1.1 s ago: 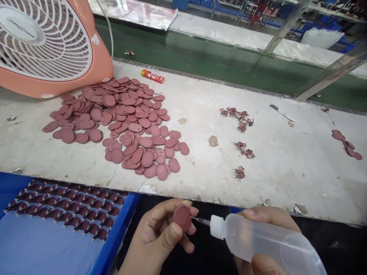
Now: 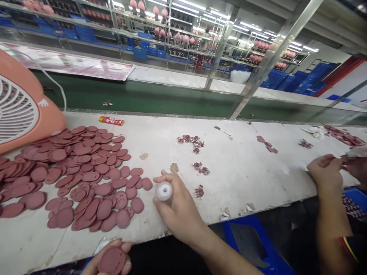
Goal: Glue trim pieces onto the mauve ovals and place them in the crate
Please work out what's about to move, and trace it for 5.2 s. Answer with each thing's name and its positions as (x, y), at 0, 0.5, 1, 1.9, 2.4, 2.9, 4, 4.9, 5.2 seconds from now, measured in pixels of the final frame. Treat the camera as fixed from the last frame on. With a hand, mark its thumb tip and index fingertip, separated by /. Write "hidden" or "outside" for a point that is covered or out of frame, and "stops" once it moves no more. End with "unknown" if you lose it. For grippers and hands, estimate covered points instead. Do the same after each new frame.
small brown and white trim piece: (199, 191) (202, 190) (174, 270) outside outside outside outside outside outside
right hand: (158, 203)/(155, 184) (198, 191)/(203, 194) (177, 274)/(167, 263) outside outside outside outside outside outside

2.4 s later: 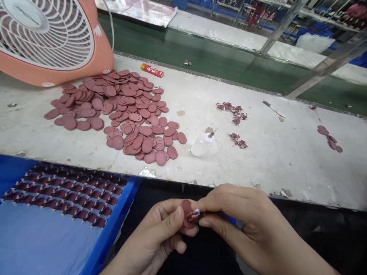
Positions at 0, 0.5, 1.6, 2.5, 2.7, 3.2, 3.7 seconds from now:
mauve oval base: (188, 214) (184, 209) (185, 212) (185, 209) (185, 210) (177, 204) (176, 194)
small brown and white trim piece: (195, 215) (190, 211) (192, 222) (188, 212) (188, 213) (180, 201) (181, 196)
left hand: (189, 205)/(197, 215) (186, 204)/(193, 211) (189, 210)/(195, 209) (186, 204)/(189, 206) (186, 204)/(189, 206) (172, 198)/(184, 195) (164, 190)/(180, 196)
right hand: (202, 218)/(192, 221) (201, 213)/(190, 216) (202, 225)/(187, 220) (196, 214)/(187, 217) (196, 216)/(187, 219) (204, 200)/(193, 191) (182, 201)/(174, 191)

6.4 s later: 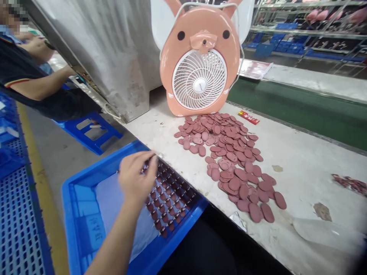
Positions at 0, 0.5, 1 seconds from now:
translucent glue bottle: (322, 233) (356, 263) outside
left hand: (154, 156)/(152, 152) (188, 146)/(186, 142) (301, 253)/(299, 269)

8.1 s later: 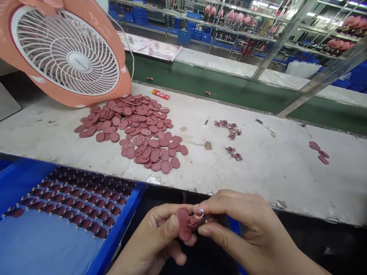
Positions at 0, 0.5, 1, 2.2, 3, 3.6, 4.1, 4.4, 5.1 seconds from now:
mauve oval base: (184, 224) (185, 223) (184, 219) (183, 225) (186, 207) (187, 208) (184, 209) (183, 210) (176, 207)
small brown and white trim piece: (197, 218) (194, 221) (192, 219) hidden (192, 218) (192, 215) (189, 215) (188, 213) (181, 207)
left hand: (184, 214)/(198, 217) (187, 213)/(191, 234) (189, 208)/(193, 227) (187, 222)/(193, 216) (189, 200)/(197, 203) (188, 198)/(197, 209) (187, 200)/(195, 207) (184, 200)/(192, 209) (174, 195)/(185, 205)

